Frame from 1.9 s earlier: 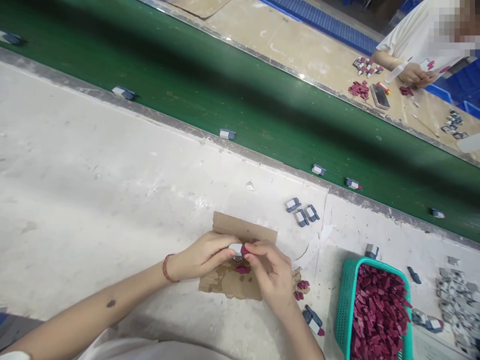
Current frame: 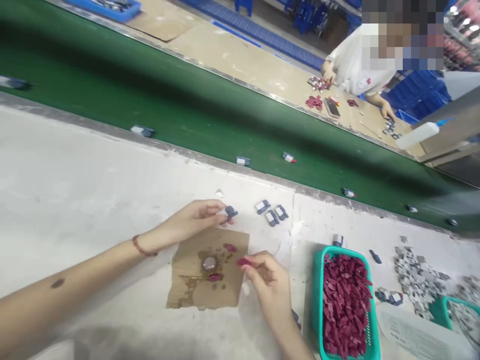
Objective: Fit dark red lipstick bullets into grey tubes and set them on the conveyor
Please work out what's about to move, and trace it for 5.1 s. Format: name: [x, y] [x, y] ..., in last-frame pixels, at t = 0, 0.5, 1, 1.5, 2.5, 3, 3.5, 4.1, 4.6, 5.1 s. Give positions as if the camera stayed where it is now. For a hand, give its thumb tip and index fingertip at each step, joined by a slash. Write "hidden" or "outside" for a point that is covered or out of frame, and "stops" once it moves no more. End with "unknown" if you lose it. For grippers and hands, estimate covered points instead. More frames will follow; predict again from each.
grey lipstick tube: [229, 212] [203, 235] [197, 236] [203, 261] [224, 249] [271, 168] [283, 167] stops
grey lipstick tube: [243, 160] [243, 160] [243, 160] [243, 160] [243, 160] [243, 160] [330, 189] [212, 202] [164, 217] [169, 225]
dark red lipstick bullet: [245, 262] [218, 260] [195, 258] [201, 251] [241, 254] [283, 173] [290, 173] stops
dark red lipstick bullet: hidden hidden hidden hidden hidden hidden [325, 287] [219, 268] [213, 262] [223, 258]
left hand: [232, 216]/[232, 221] [194, 235]/[194, 229] [192, 237]/[198, 231] [198, 251]/[184, 271] [227, 253]/[233, 252] [278, 172]/[277, 166] [315, 190]/[317, 191] [222, 212]/[224, 212] [191, 227]/[196, 224] [194, 236]/[195, 233]
right hand: [243, 264]/[239, 263] [211, 264]/[198, 264] [212, 262]/[200, 268] [214, 258]/[212, 257] [260, 275]/[247, 265] [346, 278]/[337, 276] [336, 284]/[330, 278] [220, 270]/[213, 275] [208, 265]/[198, 274] [216, 253]/[216, 254]

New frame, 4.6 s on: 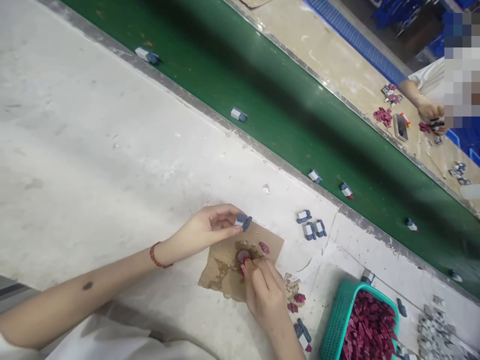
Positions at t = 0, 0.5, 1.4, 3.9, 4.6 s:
grey lipstick tube: [243, 221] [240, 235] [242, 252] [391, 229] [391, 229]
grey lipstick tube: [239, 115] [239, 115] [239, 115] hidden [184, 183]
dark red lipstick bullet: [245, 260] [254, 260] [251, 259] [401, 239] [401, 239]
white squeeze bottle with blue nozzle: hidden hidden hidden [284, 341] [264, 305]
left hand: [246, 227]/[245, 222] [249, 239]/[244, 232] [254, 245]/[254, 248] [290, 164]/[302, 165] [194, 171]/[197, 182]
right hand: [248, 268]/[236, 272] [260, 260]/[259, 261] [259, 266]/[256, 267] [270, 351]/[283, 308] [270, 335]/[270, 291]

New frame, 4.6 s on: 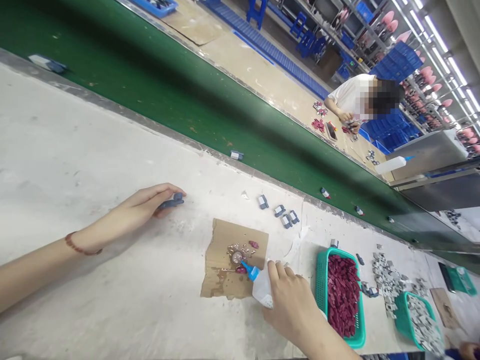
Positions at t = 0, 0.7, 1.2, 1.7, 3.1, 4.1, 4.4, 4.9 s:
grey lipstick tube: [173, 202] [230, 198] [240, 197] stops
grey lipstick tube: [237, 155] [237, 155] [237, 155] [286, 180] [252, 229] [251, 239] [250, 241] [274, 252]
dark red lipstick bullet: hidden hidden hidden hidden [247, 252] [259, 243] [253, 244] [275, 254]
white squeeze bottle with blue nozzle: [264, 287] [372, 338] [406, 340] [406, 330] stops
left hand: [182, 190]/[185, 199] [239, 203]/[237, 199] [261, 193]/[255, 188] [277, 179]/[269, 171] [241, 234]/[237, 233] [241, 250]/[248, 250] [242, 250]/[248, 253] [253, 263]/[264, 261]
right hand: [274, 306]/[266, 274] [356, 328]/[385, 317] [401, 320]/[440, 356] [357, 297]/[353, 290] [243, 252]/[239, 267] [260, 239]/[258, 254] [252, 243]/[252, 260] [268, 251]/[256, 269]

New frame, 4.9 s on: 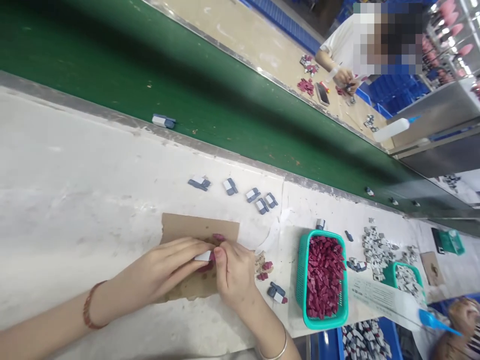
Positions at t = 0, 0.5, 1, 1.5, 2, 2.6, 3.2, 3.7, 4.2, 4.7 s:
grey lipstick tube: [203, 256] [248, 144] [257, 142] stops
grey lipstick tube: [163, 121] [163, 121] [194, 128] [159, 215] [158, 234] [150, 246] [150, 265] [167, 265] [215, 187] [247, 137]
dark red lipstick bullet: [212, 256] [263, 149] stops
dark red lipstick bullet: hidden hidden [304, 254] [193, 249] [177, 250] [181, 250] [119, 277] [143, 270] hidden hidden
left hand: [201, 262]/[218, 258] [245, 148]/[246, 144] [199, 129]/[200, 130] [184, 218]/[185, 213] [180, 237]/[185, 230] [175, 246]/[177, 236] [171, 246]/[187, 248] [187, 253]/[184, 275] unknown
right hand: [218, 248]/[210, 267] [316, 251]/[311, 251] [303, 245]/[294, 238] [212, 247]/[204, 247] [214, 249]/[203, 254] [217, 248]/[213, 249] [204, 264]/[188, 270] [203, 261]/[192, 263] [259, 266]/[249, 263] [317, 260]/[309, 258]

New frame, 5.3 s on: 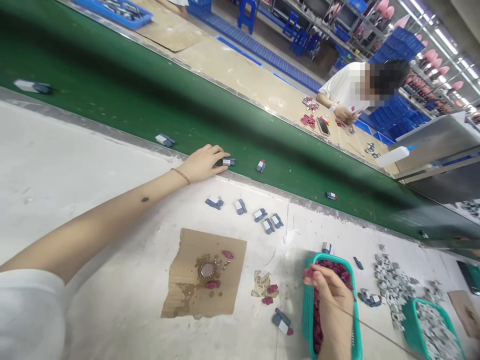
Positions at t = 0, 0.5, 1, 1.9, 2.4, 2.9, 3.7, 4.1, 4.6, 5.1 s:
grey lipstick tube: [227, 161] [195, 178] [152, 220] [183, 273] [225, 264] [221, 162] [229, 160] stops
grey lipstick tube: [165, 140] [165, 140] [165, 140] [165, 140] [165, 140] [165, 140] [245, 196] [184, 217] [166, 240] [167, 266]
dark red lipstick bullet: [309, 272] [215, 259] [197, 259] [189, 270] [235, 265] [227, 158] [236, 157] stops
dark red lipstick bullet: hidden hidden hidden hidden hidden hidden [301, 274] [215, 272] [205, 268] [206, 270]
left hand: [228, 167]/[230, 161] [206, 181]/[212, 176] [177, 225]/[182, 218] [199, 275]/[211, 270] [219, 266]/[226, 261] [225, 163]/[221, 154] [247, 184]/[240, 196] [201, 202]/[200, 222] [188, 248]/[190, 243] [185, 267]/[202, 261]
right hand: [314, 270]/[309, 268] [228, 257]/[227, 273] [214, 260]/[210, 277] [214, 263]/[213, 280] [239, 266]/[231, 273] [327, 284]/[326, 283] [300, 277]/[298, 274] [219, 276]/[212, 276] [216, 272]/[204, 272] [220, 272]/[212, 269]

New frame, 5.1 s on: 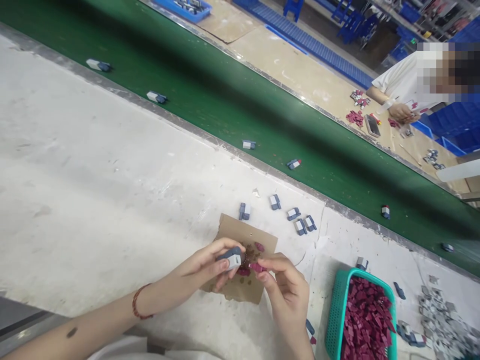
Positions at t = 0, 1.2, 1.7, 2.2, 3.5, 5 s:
grey lipstick tube: [231, 258] [269, 196] [295, 163] stops
grey lipstick tube: [249, 145] [249, 145] [292, 173] [296, 197] [228, 227] [238, 249]
dark red lipstick bullet: [256, 267] [284, 199] [301, 166] stops
left hand: [233, 257]/[243, 253] [275, 197]/[274, 195] [289, 175]/[288, 167] [289, 190]/[289, 193] [237, 237]/[241, 236] [247, 248]/[239, 251]

